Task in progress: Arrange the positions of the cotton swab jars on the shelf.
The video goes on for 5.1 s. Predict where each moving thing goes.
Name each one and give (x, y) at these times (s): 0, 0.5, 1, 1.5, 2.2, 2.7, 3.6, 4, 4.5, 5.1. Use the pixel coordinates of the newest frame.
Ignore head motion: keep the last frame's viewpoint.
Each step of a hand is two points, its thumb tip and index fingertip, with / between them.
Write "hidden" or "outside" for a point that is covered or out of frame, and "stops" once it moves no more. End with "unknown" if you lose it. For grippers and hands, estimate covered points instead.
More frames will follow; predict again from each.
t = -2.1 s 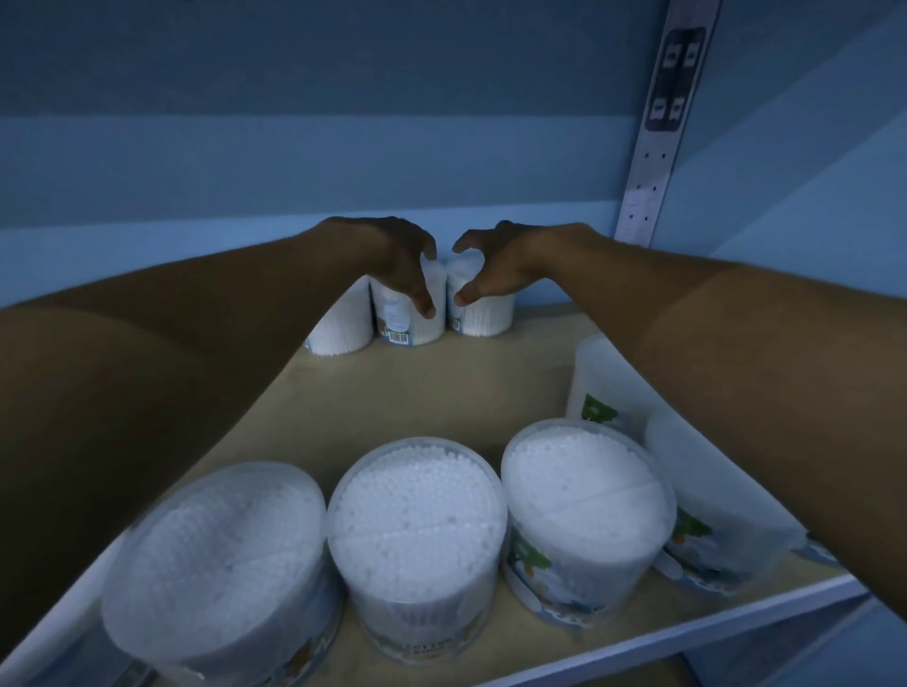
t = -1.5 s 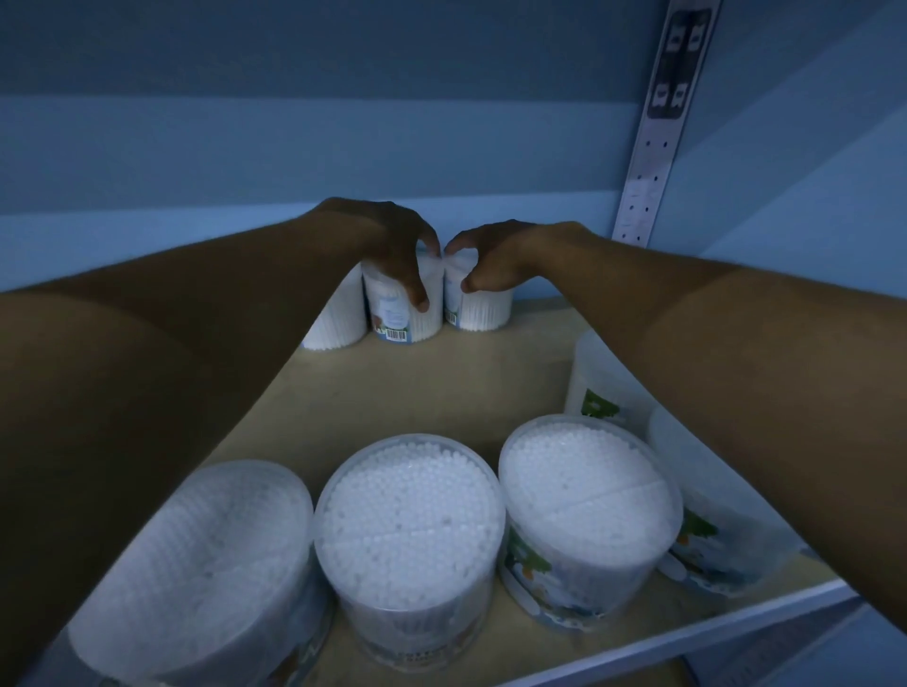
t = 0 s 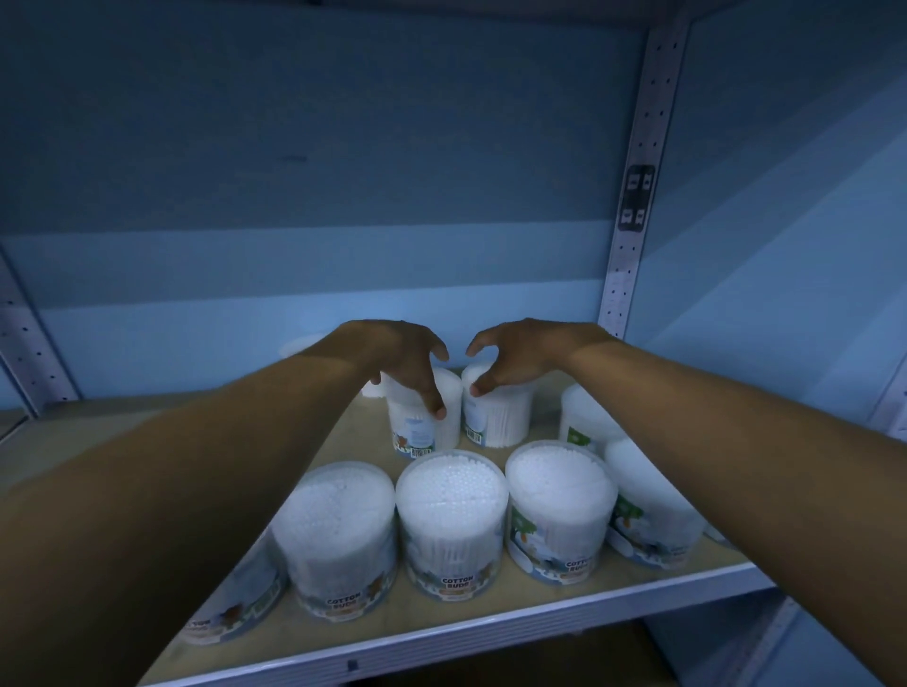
clear cotton swab jar: (424, 416) (424, 417) (425, 419) (426, 418) (423, 418) (423, 418) (424, 422) (430, 426) (433, 429) (435, 432)
clear cotton swab jar: (497, 408) (498, 410) (499, 411) (499, 410) (497, 412) (497, 412) (501, 416) (509, 419) (517, 420) (521, 421)
left hand: (445, 414)/(444, 355) (446, 414)/(441, 371) (459, 406)/(432, 362) (447, 416)/(432, 377) (446, 418)/(438, 380) (462, 408)/(432, 368) (460, 420)/(437, 387) (471, 416)/(443, 394) (476, 426)/(451, 396) (481, 433)/(451, 400)
right hand: (470, 389)/(468, 349) (482, 406)/(483, 367) (488, 410)/(468, 364) (482, 408)/(470, 373) (477, 407)/(469, 371) (481, 404)/(457, 359) (485, 409)/(463, 374) (493, 424)/(467, 385) (501, 436)/(474, 395) (506, 445)/(477, 399)

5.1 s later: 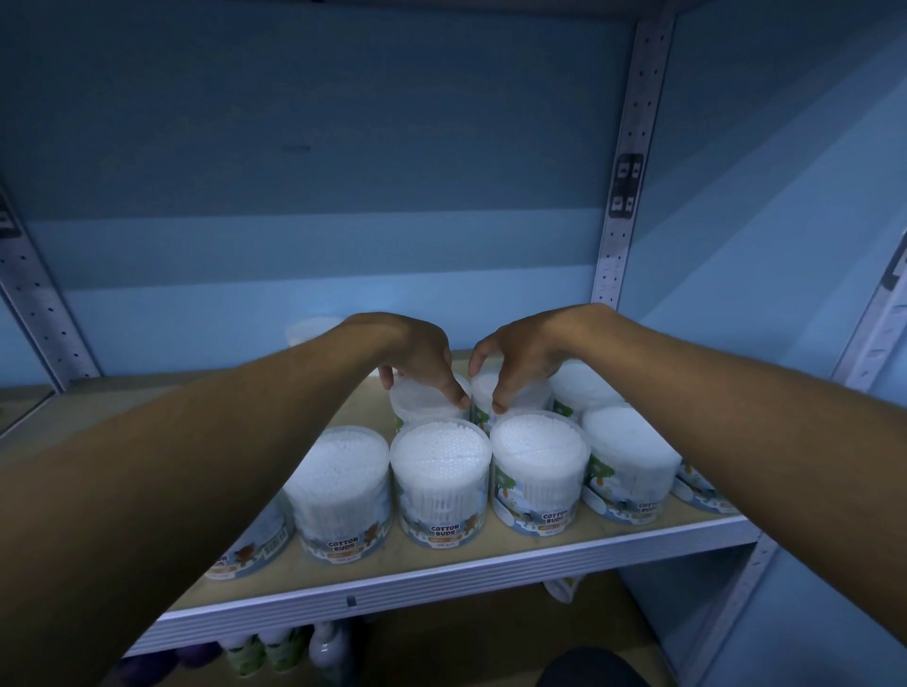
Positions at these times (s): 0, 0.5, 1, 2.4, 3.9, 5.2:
clear cotton swab jar: (510, 395) (510, 396) (498, 413) stops
clear cotton swab jar: (309, 331) (309, 331) (309, 331) (272, 345) (172, 387) (178, 394)
clear cotton swab jar: (369, 364) (369, 364) (369, 364) (372, 349) (332, 389) (329, 396)
left hand: (470, 402)/(445, 375) (470, 400)/(446, 371) (420, 380)/(407, 357) (338, 346)/(333, 313) (281, 397)/(291, 342) (277, 402)/(273, 364)
right hand: (493, 413)/(469, 374) (484, 405)/(468, 369) (445, 375)/(438, 349) (355, 343)/(354, 311) (310, 382)/(316, 339) (312, 390)/(313, 366)

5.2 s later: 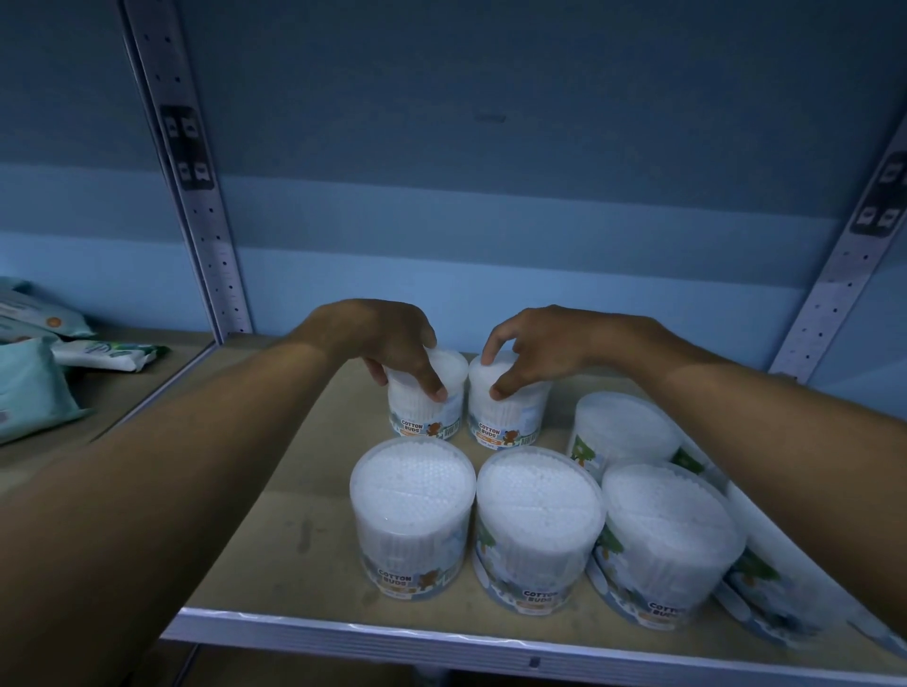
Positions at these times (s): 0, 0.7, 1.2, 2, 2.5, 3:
clear cotton swab jar: (427, 397) (425, 396) (425, 404) (427, 413) stops
clear cotton swab jar: (507, 404) (507, 404) (511, 411) (524, 424) stops
left hand: (447, 399)/(432, 352) (454, 393)/(453, 348) (459, 402)/(448, 356) (468, 413)/(453, 372) (469, 420)/(452, 378) (466, 422)/(451, 378)
right hand: (487, 393)/(483, 364) (488, 399)/(479, 367) (502, 412)/(480, 376) (507, 440)/(489, 400) (505, 437)/(493, 403) (504, 434)/(493, 394)

